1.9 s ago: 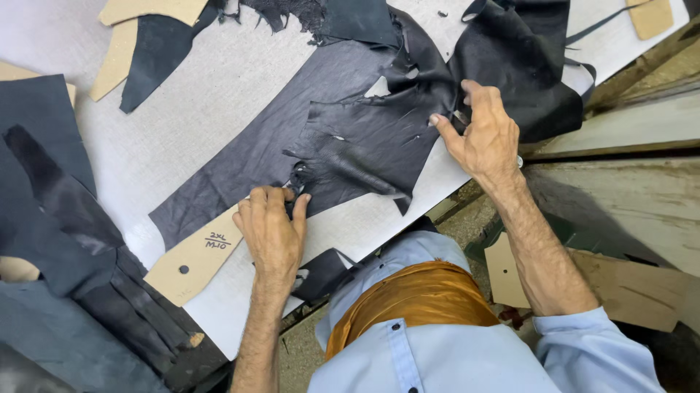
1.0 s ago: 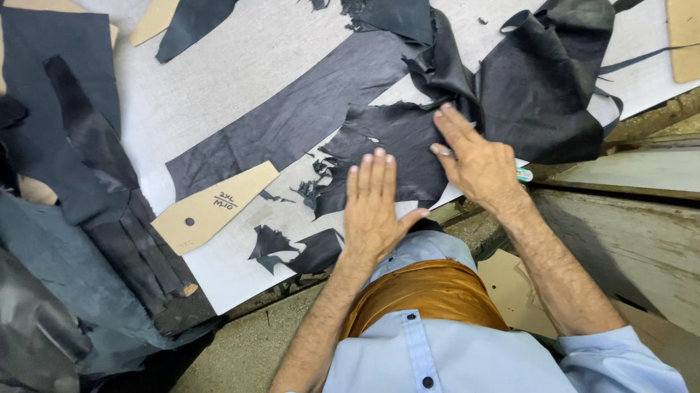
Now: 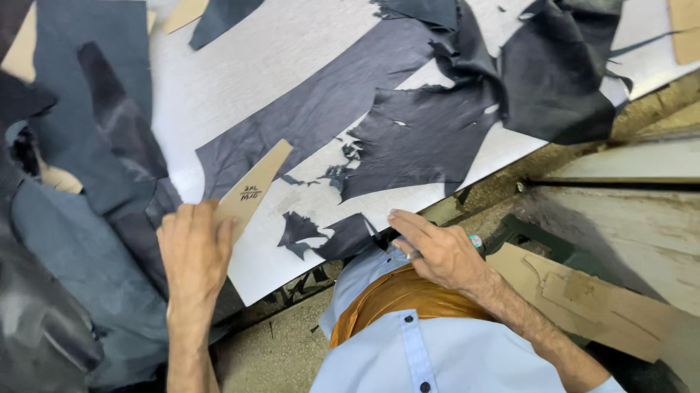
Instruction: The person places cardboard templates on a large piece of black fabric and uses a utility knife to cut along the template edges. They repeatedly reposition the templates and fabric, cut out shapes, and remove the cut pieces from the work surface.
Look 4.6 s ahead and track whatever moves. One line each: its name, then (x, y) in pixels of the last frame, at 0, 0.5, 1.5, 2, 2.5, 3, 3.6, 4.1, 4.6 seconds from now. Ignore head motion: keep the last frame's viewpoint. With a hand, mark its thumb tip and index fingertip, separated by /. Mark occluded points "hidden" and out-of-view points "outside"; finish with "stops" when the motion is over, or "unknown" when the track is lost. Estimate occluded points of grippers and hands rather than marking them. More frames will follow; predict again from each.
tapered cardboard template marked 2XL M10: (245, 199) (368, 242) (432, 152) (417, 153) stops
teal utility knife: (470, 240) (441, 254) (527, 157) (511, 161) (516, 164) (512, 161) (508, 158) (509, 159) (511, 165)
left hand: (232, 219)/(215, 201) (377, 253)/(359, 214) (391, 176)/(378, 159) (374, 182)/(366, 171) (377, 180)/(370, 168) (358, 175)/(345, 174) (361, 179)/(359, 166) (350, 163)/(333, 153) (326, 157)/(321, 157)
right hand: (400, 247)/(393, 220) (417, 255)/(417, 245) (502, 154)/(503, 131) (500, 160)/(489, 133) (503, 162)/(492, 134) (456, 154)/(450, 136) (435, 169)/(424, 148) (434, 168)/(425, 150) (438, 175)/(424, 151)

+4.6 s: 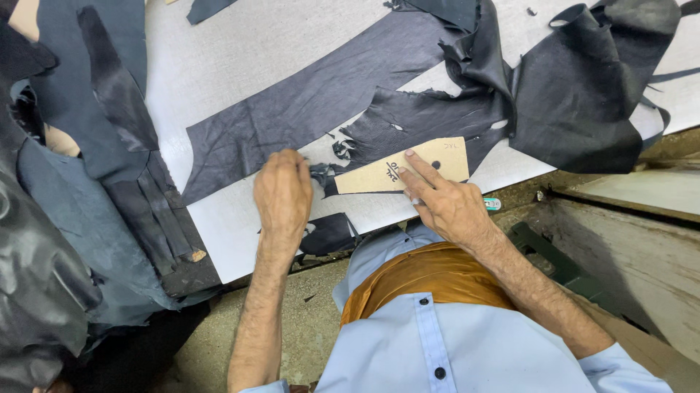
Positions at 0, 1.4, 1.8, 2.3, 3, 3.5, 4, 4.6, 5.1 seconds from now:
tapered cardboard template marked 2XL M10: (405, 169) (413, 169) (412, 170) (402, 167) (401, 170) (385, 172) (409, 160) (399, 167) (402, 166)
teal utility knife: (489, 203) (497, 194) (562, 180) (476, 146) (470, 153) (465, 160) (403, 144) (516, 110) (549, 121)
left hand: (303, 162)/(298, 162) (363, 196)/(360, 182) (409, 199)/(403, 175) (428, 187)/(451, 150) (427, 189)/(447, 151) (440, 257)/(415, 194) (442, 256)/(420, 192) (438, 245)/(422, 177) (433, 243)/(425, 176)
right hand: (413, 199)/(401, 172) (473, 183)/(472, 177) (550, 190)/(571, 168) (473, 159)/(482, 142) (482, 209)/(481, 193) (401, 180)/(389, 166) (348, 181)/(334, 164) (446, 146)/(432, 125) (473, 140)/(463, 123)

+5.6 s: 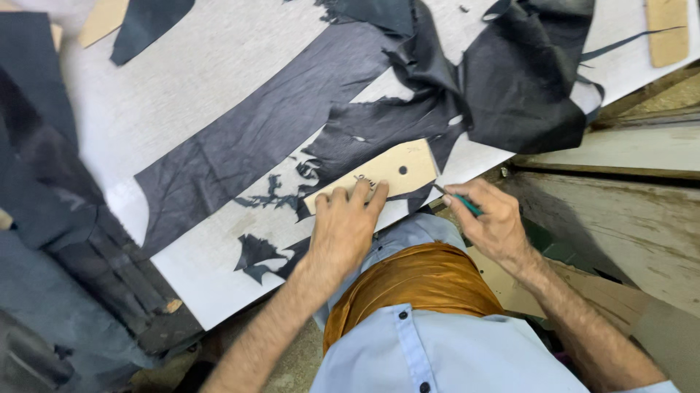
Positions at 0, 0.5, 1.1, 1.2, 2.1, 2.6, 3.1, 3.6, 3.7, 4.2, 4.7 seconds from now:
tapered cardboard template marked 2XL M10: (377, 175) (390, 177) (384, 178) (384, 179) (378, 183) (378, 183) (376, 196) (228, 185) (235, 189) stops
teal utility knife: (462, 201) (387, 222) (306, 245) (315, 231) (493, 174) (595, 113) (508, 197) (437, 186) (435, 183) (467, 184) (443, 210)
tapered black leather piece: hidden hidden hidden hidden hidden hidden hidden (365, 189) (365, 189) (407, 168) (370, 213)
left hand: (374, 222)/(383, 180) (353, 186)/(392, 164) (335, 204)/(387, 166) (337, 207)/(387, 167) (350, 182)/(400, 155) (351, 180)/(405, 157) (373, 225)/(373, 180) (272, 222)/(236, 201) (288, 215)/(281, 196) (293, 208)/(299, 190) (340, 251)/(336, 231)
right hand: (445, 202)/(446, 189) (306, 231)/(307, 225) (319, 258)/(312, 239) (329, 246)/(319, 230) (432, 203)/(419, 184) (510, 147)/(499, 136) (482, 190)/(493, 171) (414, 184)/(437, 166) (410, 182)/(433, 167) (446, 173)/(460, 170) (404, 206)/(399, 183)

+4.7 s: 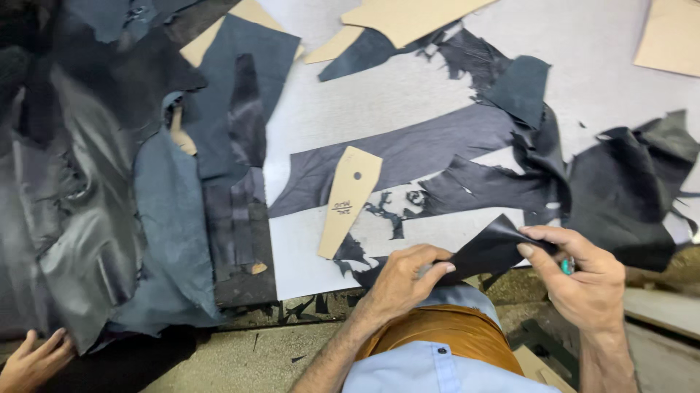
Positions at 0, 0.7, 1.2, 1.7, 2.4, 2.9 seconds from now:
teal utility knife: (563, 264) (421, 191) (472, 184) (429, 172) (435, 166) (434, 153)
tapered black leather piece: (487, 249) (367, 184) (437, 142) (330, 156) outside outside
tapered black leather piece: (247, 111) (236, 108) (269, 138) (329, 150) outside outside
left hand: (451, 271)/(448, 255) (239, 127)/(212, 117) (259, 125)/(250, 124) (324, 133)/(315, 101) outside outside
right hand: (523, 251)/(527, 231) (393, 181)/(399, 161) (450, 156)/(458, 132) (370, 183)/(360, 148) (422, 155)/(432, 157) (423, 147)/(434, 145)

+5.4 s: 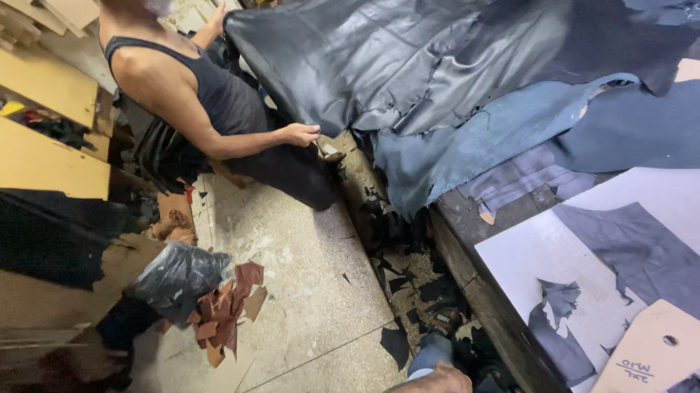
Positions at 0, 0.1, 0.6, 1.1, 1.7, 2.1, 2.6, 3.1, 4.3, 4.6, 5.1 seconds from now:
tapered cardboard template marked 2XL M10: (645, 355) (645, 355) (649, 361) (642, 364) outside outside outside outside stops
small ragged black leather scrap: (558, 333) (558, 333) (558, 333) (558, 333) (558, 333) (558, 333) hidden hidden outside hidden hidden
left hand: outside/(458, 387) outside/(458, 390) outside/(475, 392) outside/(478, 379) outside/(465, 392) outside/(437, 389) outside outside (521, 372)/(530, 360) (622, 385)/(627, 350) (575, 363)/(564, 348)
right hand: (607, 368)/(620, 367) (610, 371)/(624, 371) (617, 382)/(627, 382) outside outside outside outside outside outside outside outside

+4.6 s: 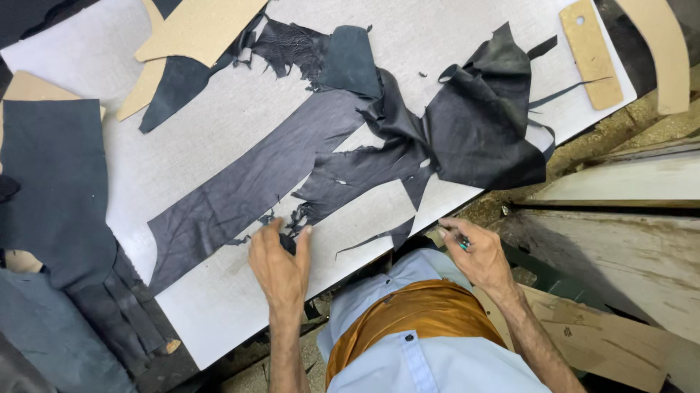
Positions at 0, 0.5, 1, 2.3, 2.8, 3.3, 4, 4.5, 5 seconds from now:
large ragged black leather hide: (418, 144) (419, 143) (412, 144) (295, 175) (326, 153) (288, 163) (335, 131) (369, 96) (396, 124)
teal utility knife: (462, 241) (471, 181) (443, 181) (412, 179) (424, 184) (409, 176) (478, 71) (410, 136) (444, 155)
long dark leather panel: (254, 183) (254, 183) (254, 183) (217, 193) (205, 167) (194, 142) (203, 93) stops
left hand: (312, 235)/(284, 226) (303, 263)/(292, 270) (317, 235)/(303, 235) (199, 189)/(182, 183) unknown
right hand: (443, 237)/(443, 222) (451, 180)/(448, 160) (427, 178)/(431, 150) (403, 179)/(404, 165) (398, 179)/(398, 166) (402, 177)/(401, 165) (461, 60)/(455, 58) (392, 148)/(402, 124) (419, 156)/(429, 161)

